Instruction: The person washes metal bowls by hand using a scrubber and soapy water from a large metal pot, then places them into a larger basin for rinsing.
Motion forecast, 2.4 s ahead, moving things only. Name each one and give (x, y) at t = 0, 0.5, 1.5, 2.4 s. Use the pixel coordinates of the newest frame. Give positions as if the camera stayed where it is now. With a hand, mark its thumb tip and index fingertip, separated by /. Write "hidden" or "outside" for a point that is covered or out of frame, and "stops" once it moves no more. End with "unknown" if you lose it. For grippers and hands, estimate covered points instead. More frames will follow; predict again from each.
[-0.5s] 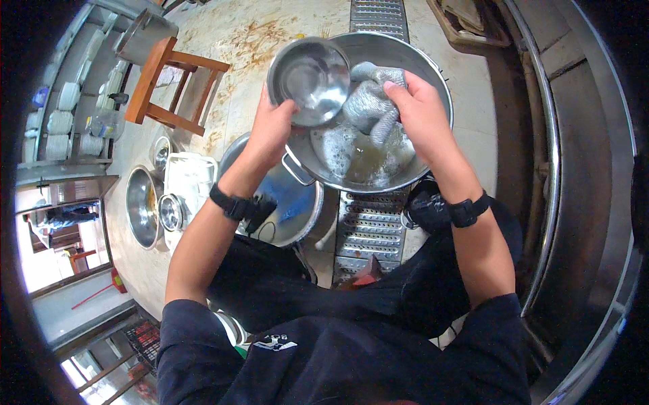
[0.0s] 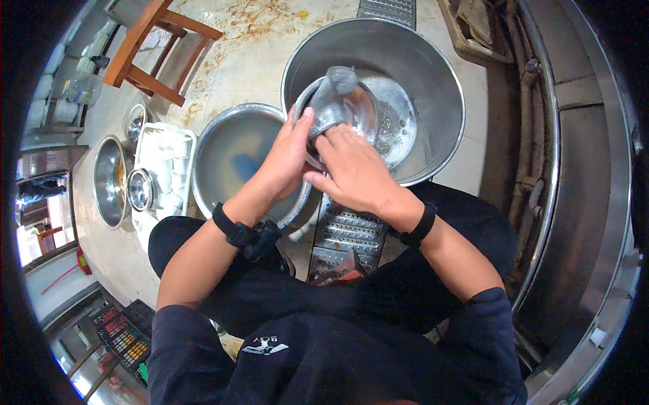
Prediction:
small steel bowl: (337, 119) (327, 127) (311, 125) (290, 118)
silver mesh scrubber cloth: (332, 101) (326, 127) (323, 123) (297, 131)
left hand: (311, 108)/(321, 100) (306, 116)/(318, 108) (285, 113)/(295, 106) (256, 109)/(266, 102)
right hand: (311, 174)/(324, 142) (305, 195)/(320, 159) (303, 182)/(321, 145) (321, 170)/(313, 154)

